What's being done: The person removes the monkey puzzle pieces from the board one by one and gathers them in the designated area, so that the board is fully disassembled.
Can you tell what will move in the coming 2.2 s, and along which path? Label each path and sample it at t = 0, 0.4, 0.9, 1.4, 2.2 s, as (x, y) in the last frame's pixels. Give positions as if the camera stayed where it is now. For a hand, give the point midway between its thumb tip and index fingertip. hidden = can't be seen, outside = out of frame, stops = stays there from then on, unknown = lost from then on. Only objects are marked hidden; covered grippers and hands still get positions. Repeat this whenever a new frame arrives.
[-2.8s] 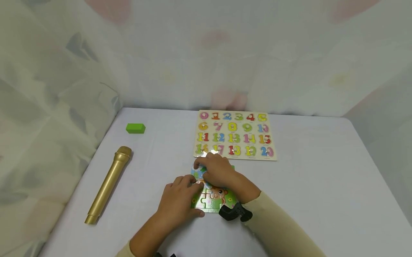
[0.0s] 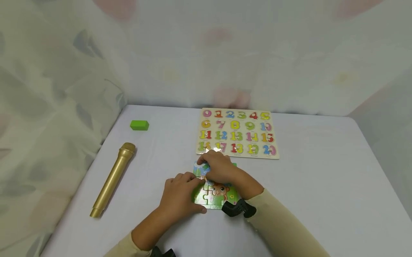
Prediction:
left hand: (201, 197) (200, 192) (196, 190) stops
right hand: (197, 171) (197, 171) (196, 171) (195, 167) (202, 163)

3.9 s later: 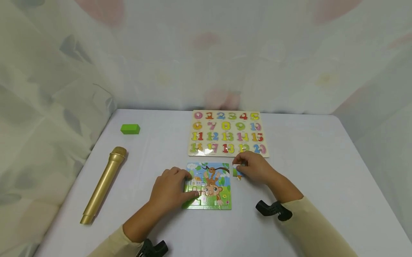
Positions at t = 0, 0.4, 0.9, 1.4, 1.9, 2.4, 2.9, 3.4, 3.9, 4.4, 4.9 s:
left hand: (190, 188) (194, 185) (198, 185) stops
right hand: (232, 167) (230, 167) (230, 167) (230, 166) (230, 160) (216, 164) (205, 165) (200, 171) stops

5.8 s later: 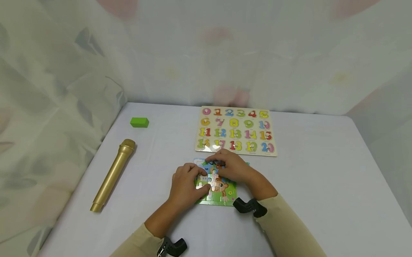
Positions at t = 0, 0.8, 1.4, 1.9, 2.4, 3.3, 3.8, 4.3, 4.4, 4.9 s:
jigsaw piece with monkey tail: (214, 167) (214, 167) (214, 167) (219, 164) (232, 163) (256, 168) stops
left hand: (203, 182) (203, 182) (203, 182) (203, 182) (203, 182) (202, 181) (204, 181) (213, 182) stops
right hand: (207, 167) (205, 164) (206, 163) (212, 161) (226, 160) (251, 164) (255, 165) stops

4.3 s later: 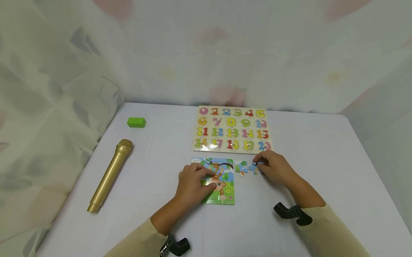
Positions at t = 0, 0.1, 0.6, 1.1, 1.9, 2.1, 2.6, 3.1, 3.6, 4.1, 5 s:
right hand: (253, 164) (253, 164) (253, 164) (252, 161) (222, 162) (217, 164) (215, 171) (216, 174) (215, 166) (215, 164) (221, 160)

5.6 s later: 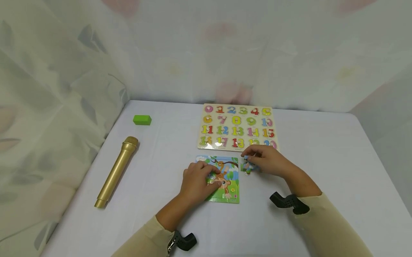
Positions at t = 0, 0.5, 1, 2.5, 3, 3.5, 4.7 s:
jigsaw piece with dark branch: (248, 163) (264, 163) (277, 165) (282, 168) stops
left hand: (216, 179) (215, 179) (216, 179) (216, 179) (215, 180) (200, 180) (193, 180)
right hand: (241, 158) (258, 159) (270, 161) (275, 161) (273, 160) (250, 159) (200, 174)

